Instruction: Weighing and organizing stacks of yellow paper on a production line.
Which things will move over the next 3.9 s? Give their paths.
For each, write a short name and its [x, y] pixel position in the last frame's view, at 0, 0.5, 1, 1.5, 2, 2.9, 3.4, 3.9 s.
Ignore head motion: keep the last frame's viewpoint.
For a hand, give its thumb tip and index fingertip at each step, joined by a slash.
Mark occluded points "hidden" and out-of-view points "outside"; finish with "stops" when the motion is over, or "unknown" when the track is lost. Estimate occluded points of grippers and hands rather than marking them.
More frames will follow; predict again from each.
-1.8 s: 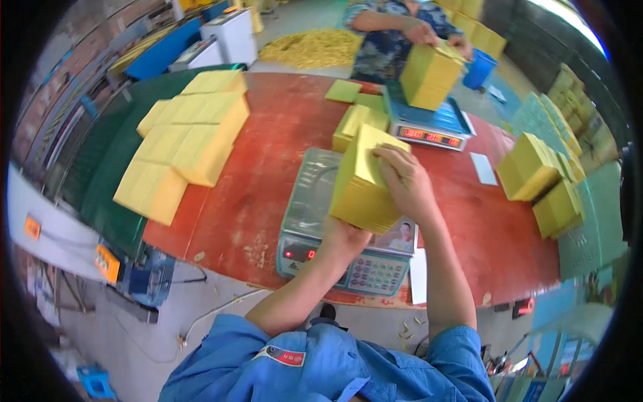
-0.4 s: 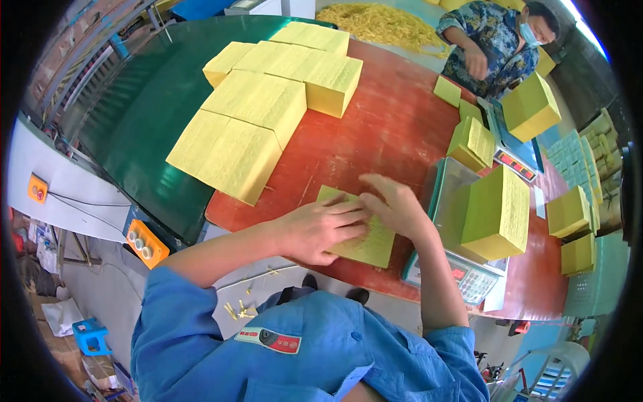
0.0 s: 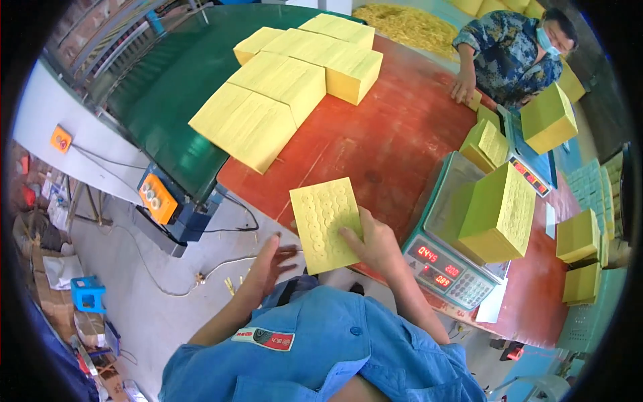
thick yellow paper stack: [496, 214] [496, 214] [496, 214] [496, 214] [496, 214] [496, 214] [482, 217] [485, 215]
thick embossed yellow paper stack: [327, 225] [320, 262] [312, 260] [444, 229] [550, 204] [537, 197] [533, 182] [536, 185]
left hand: [273, 236]/[285, 235] [286, 264]/[295, 251] [281, 264]/[290, 254] [363, 220]/[371, 193] [548, 170]/[529, 167] [504, 146]/[495, 154] [492, 176]/[489, 171] [366, 255]/[375, 254]
right hand: [344, 233]/[355, 212] [334, 266]/[345, 241] [347, 268]/[347, 267] [448, 244]/[453, 214] [536, 206]/[527, 194] [533, 214]/[524, 198] [531, 209]/[527, 188] [472, 316]/[472, 304]

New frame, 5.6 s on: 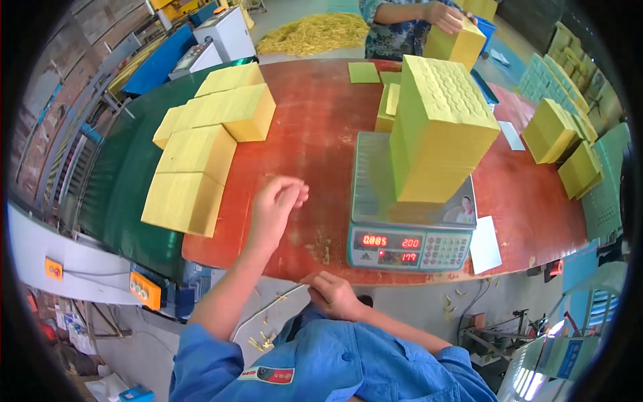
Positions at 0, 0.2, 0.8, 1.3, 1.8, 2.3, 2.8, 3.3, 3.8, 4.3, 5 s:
thin bunch of yellow paper sheets: [364, 72] [364, 72] [362, 72] [361, 72] [362, 72] [328, 130] [312, 282] [317, 289] [365, 238] [455, 88] [451, 93]
left hand: [297, 189]/[303, 190] [335, 123]/[333, 125] [358, 85]/[359, 86] [356, 87]/[355, 89] [355, 85]/[355, 87] [311, 162]/[312, 159] [298, 315]/[297, 310] [296, 306]/[300, 306] [303, 246]/[303, 253] [414, 81]/[407, 96] [409, 89]/[404, 105]
right hand: [317, 292]/[310, 283] [313, 287]/[309, 273] [317, 279]/[319, 270] [320, 278]/[321, 268] [329, 261]/[329, 252] [312, 284]/[309, 274] [332, 296]/[323, 292] [323, 300]/[323, 292] [370, 255]/[375, 244] [468, 94]/[471, 71] [464, 95]/[464, 82]

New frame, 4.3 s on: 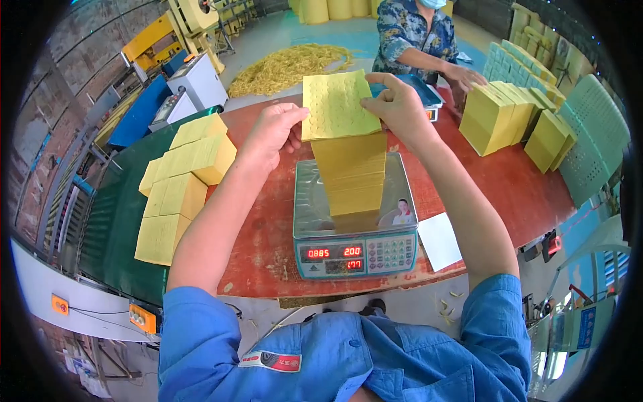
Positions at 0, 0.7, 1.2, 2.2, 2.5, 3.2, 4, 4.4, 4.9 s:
thick yellow paper stack: [354, 193] [354, 193] [354, 193] [354, 193] [354, 193] [354, 193] [359, 201] [369, 216] [373, 215]
thick embossed yellow paper stack: [348, 151] [348, 151] [348, 151] [348, 151] [348, 151] [348, 151] [324, 152] [353, 173] [361, 174]
thin bunch of yellow paper sheets: [339, 105] [340, 109] [337, 109] hidden hidden hidden [308, 120] [338, 149] [348, 143]
left hand: [308, 109]/[302, 124] [309, 116]/[306, 131] [303, 119]/[305, 134] [242, 238]/[249, 258] [246, 242]/[251, 261] [254, 217]/[259, 236] [299, 116]/[301, 124] [322, 142]/[328, 152] [338, 141]/[348, 149]
right hand: [364, 104]/[370, 81] [366, 105]/[368, 93] [366, 102]/[364, 93] [420, 257]/[414, 250] [413, 267]/[407, 260] [423, 238]/[415, 233] [353, 142]/[349, 148] [390, 174]/[383, 173] [390, 228]/[369, 236]

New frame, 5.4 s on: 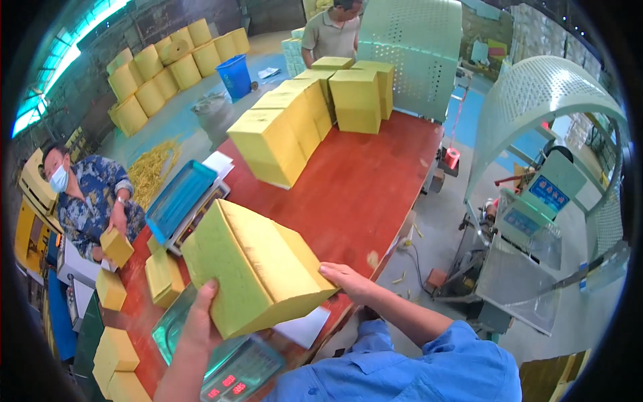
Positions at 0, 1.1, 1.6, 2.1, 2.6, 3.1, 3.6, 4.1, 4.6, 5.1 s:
thick yellow paper stack: [296, 266] [352, 133] stops
thick embossed yellow paper stack: [246, 269] [346, 106] stops
thin bunch of yellow paper sheets: [221, 269] [336, 95] [342, 87] stops
thick yellow paper stack: [119, 350] [119, 350] [119, 350] [119, 350] [119, 350] [119, 350] [131, 347] [138, 343] [146, 347] [166, 377]
left hand: [209, 281]/[229, 272] [335, 100]/[331, 119] [228, 319]/[239, 312] outside outside [128, 370]/[123, 363] [116, 335]/[112, 330] [119, 331]/[110, 322] [134, 347]/[139, 343] [147, 372]/[131, 360]
right hand: [321, 266]/[310, 276] [376, 162]/[371, 161] [340, 176]/[332, 180] outside outside outside outside outside outside outside

